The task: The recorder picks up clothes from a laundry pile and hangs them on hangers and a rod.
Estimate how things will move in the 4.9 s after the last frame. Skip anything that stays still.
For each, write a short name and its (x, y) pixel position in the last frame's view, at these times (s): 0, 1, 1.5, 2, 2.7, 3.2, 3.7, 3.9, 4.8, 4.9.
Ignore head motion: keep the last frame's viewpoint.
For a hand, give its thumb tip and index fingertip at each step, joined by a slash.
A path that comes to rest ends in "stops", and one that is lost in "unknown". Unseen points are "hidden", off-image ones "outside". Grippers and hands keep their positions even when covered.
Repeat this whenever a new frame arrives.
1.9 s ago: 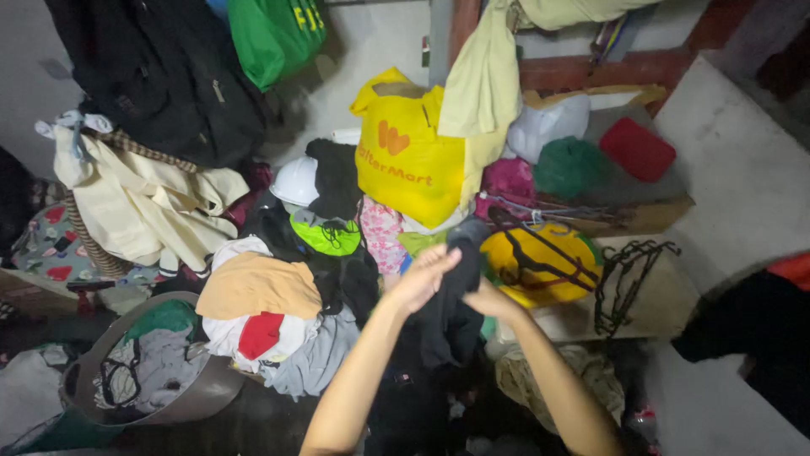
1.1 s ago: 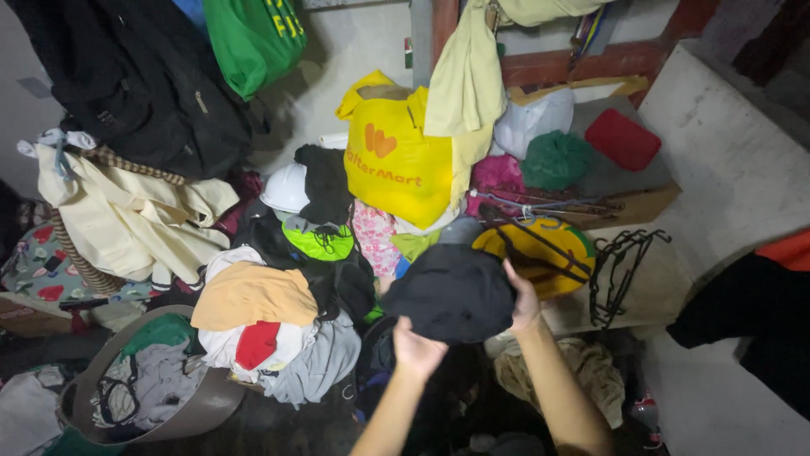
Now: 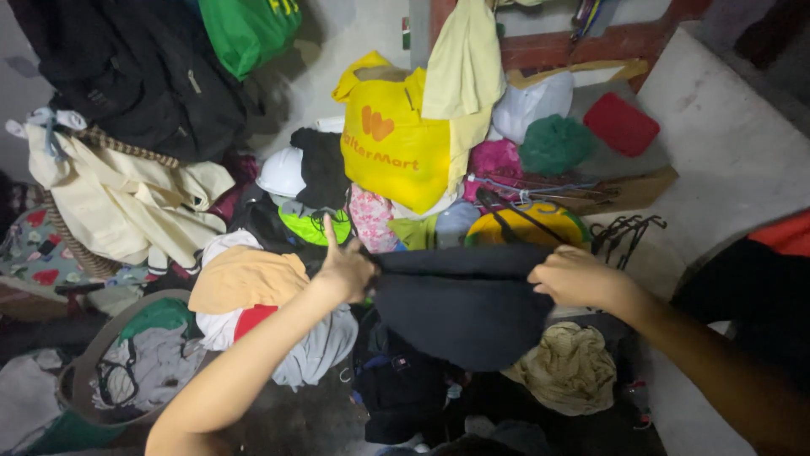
small black shorts: (462, 304) (430, 255) (423, 167) (436, 337) (430, 301) (458, 326) (438, 336) (440, 332) (431, 322) (438, 318)
left hand: (362, 293)/(365, 280) (364, 265)/(352, 244) (315, 213)/(315, 185) (339, 307)/(332, 301) (341, 308)/(347, 299) (450, 323)/(445, 278) (443, 334)/(442, 322) (430, 318)/(433, 314) (427, 321)/(433, 320) (431, 336)/(438, 318)
right hand: (539, 293)/(533, 281) (505, 254)/(499, 249) (523, 196)/(519, 196) (509, 275)/(515, 271) (503, 271)/(502, 262) (449, 300)/(445, 296) (447, 308)/(436, 315) (437, 299)/(425, 299) (449, 336)/(435, 318) (448, 321)/(441, 301)

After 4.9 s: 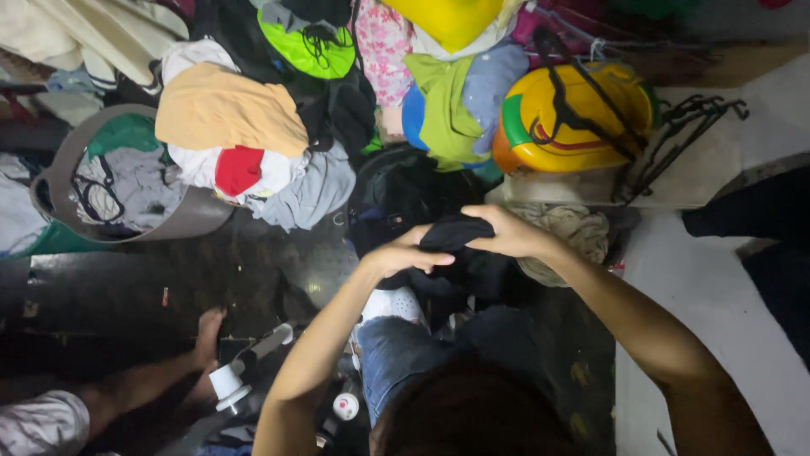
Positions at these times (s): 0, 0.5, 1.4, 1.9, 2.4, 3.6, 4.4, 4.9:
small black shorts: (458, 243) (463, 265) (493, 233) (490, 202) (510, 232) (626, 282) (658, 301) (664, 295)
black T-shirt on a hanger: (405, 203) (405, 203) (385, 228) (389, 209) (448, 232) (548, 359) (553, 341) (601, 359)
left hand: (449, 263)/(459, 243) (469, 288)/(466, 265) (433, 241)/(423, 230) (419, 202)/(411, 204) (456, 224)/(449, 227) (561, 239)/(552, 227) (628, 217)/(594, 211) (652, 219)/(638, 199)
right hand: (469, 246)/(464, 224) (480, 257)/(464, 248) (521, 263)/(496, 241) (517, 225)/(501, 203) (525, 234)/(514, 209) (710, 276)/outside (750, 292)/outside outside

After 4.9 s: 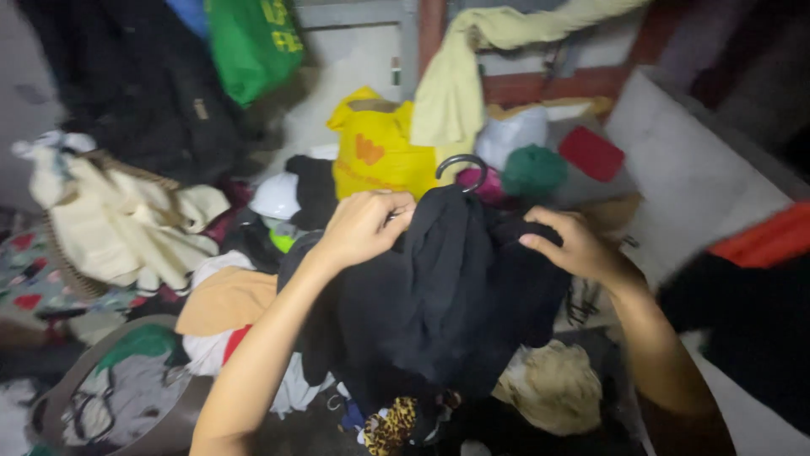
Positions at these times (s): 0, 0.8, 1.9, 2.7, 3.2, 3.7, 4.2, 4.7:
small black shorts: (449, 266) (652, 288) outside outside outside outside outside hidden
black T-shirt on a hanger: (430, 310) (638, 339) outside outside outside outside outside hidden
left hand: (409, 215)/(409, 212) (591, 200)/(574, 179) outside outside outside outside outside outside
right hand: (523, 237)/(528, 222) outside unknown

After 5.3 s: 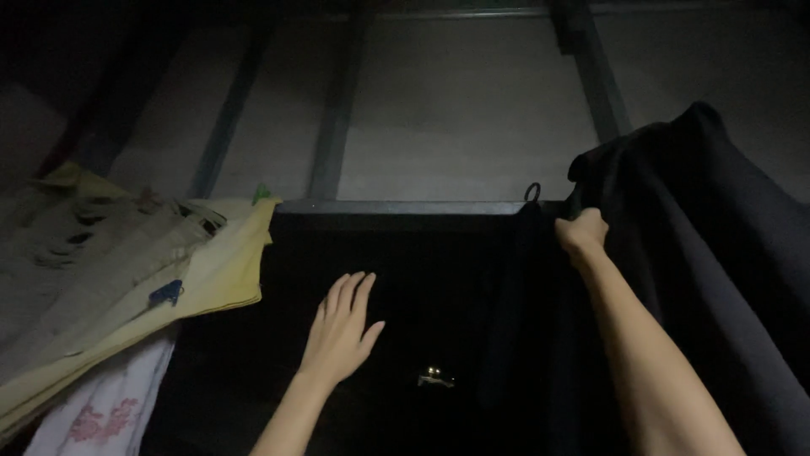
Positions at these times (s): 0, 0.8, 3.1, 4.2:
right hand: (558, 219)/(572, 224) (542, 223)/(558, 218) outside unknown

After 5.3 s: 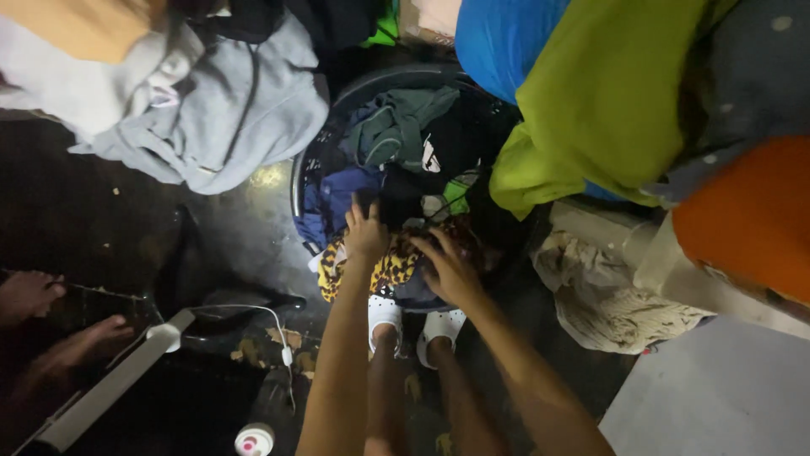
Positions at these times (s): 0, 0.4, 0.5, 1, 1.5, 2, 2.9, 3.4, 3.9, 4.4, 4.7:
dark elastic-waist shorts: hidden hidden hidden (343, 227) (378, 239) (397, 245) (439, 269) (507, 324) outside outside outside
navy blue garment: (335, 203) (333, 210) (334, 216) (439, 234) (424, 238) stops
left hand: (384, 227)/(375, 197) (374, 226)/(367, 204) (380, 232)/(372, 218) (508, 248)/(499, 239) (353, 215)/(328, 199) (354, 210)/(347, 235) (421, 260)/(417, 252) (453, 255)/(433, 267) (555, 361)/(555, 302) (548, 273)/(607, 264) (604, 237)/(726, 161)
right hand: (426, 268)/(416, 236) (421, 276)/(410, 242) (425, 271)/(414, 246) (491, 275)/(502, 257) (488, 272)/(504, 258) (482, 279)/(489, 268) (431, 311)/(442, 274) (521, 309)/(516, 301) outside/(740, 353) outside outside

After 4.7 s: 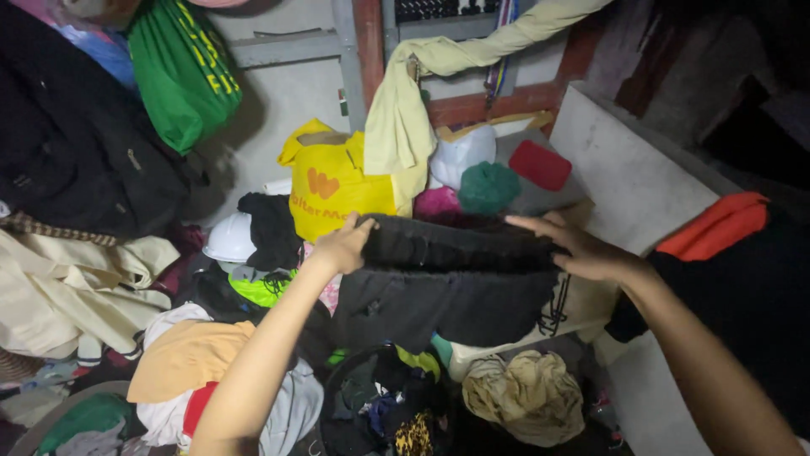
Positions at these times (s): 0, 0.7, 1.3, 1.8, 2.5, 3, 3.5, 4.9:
dark elastic-waist shorts: (443, 289) (473, 320) (479, 293) (443, 296) (417, 363) (394, 280) (430, 388) (441, 333)
left hand: (357, 257)/(374, 220) (383, 234)/(396, 232) (372, 252)/(403, 234) (351, 291)/(380, 271) (349, 378)/(349, 372) (338, 321)/(334, 311) (361, 358)/(355, 354) (416, 282)/(421, 261)
right hand: (561, 260)/(510, 221) (568, 276)/(580, 261) (575, 233)/(541, 230) (515, 257)/(489, 261) (473, 346)/(469, 349) (465, 286)/(462, 282) (487, 316)/(474, 323) (460, 339)/(473, 306)

